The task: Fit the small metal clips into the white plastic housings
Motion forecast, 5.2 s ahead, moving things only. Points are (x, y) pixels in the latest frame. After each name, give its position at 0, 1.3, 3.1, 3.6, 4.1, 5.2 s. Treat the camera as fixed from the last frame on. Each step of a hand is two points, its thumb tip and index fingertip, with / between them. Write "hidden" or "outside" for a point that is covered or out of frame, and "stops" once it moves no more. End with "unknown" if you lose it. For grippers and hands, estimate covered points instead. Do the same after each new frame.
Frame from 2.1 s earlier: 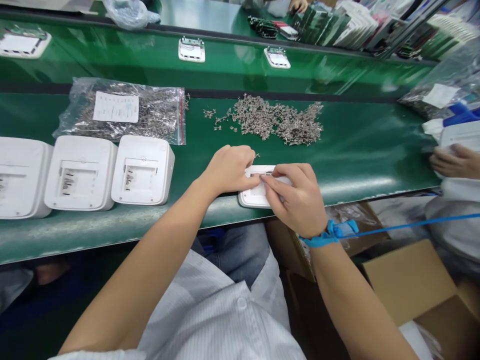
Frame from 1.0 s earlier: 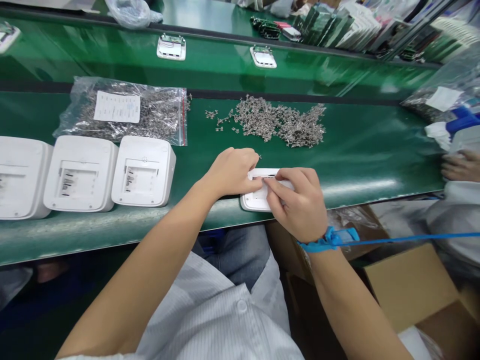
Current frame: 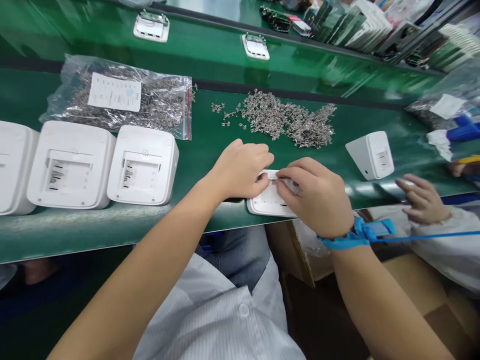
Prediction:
white plastic housing: (273, 194) (275, 193) (172, 184) stops
white plastic housing: (372, 155) (372, 155) hidden hidden (355, 157) (296, 193)
left hand: (264, 173)/(261, 175) (266, 179)/(261, 176) (150, 216)/(146, 210) (296, 166)/(287, 170) (286, 153)/(284, 156) (289, 166)/(285, 165)
right hand: (284, 179)/(280, 180) (294, 180)/(288, 182) unknown

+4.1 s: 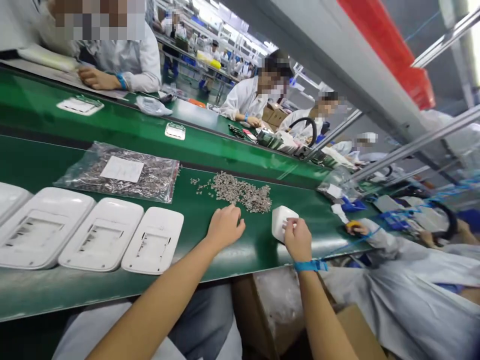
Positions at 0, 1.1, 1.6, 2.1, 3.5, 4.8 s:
white plastic housing: (284, 224) (249, 252) (245, 252) (241, 252) (247, 253) (249, 254)
right hand: (292, 218)/(288, 220) (247, 232)/(251, 236) unknown

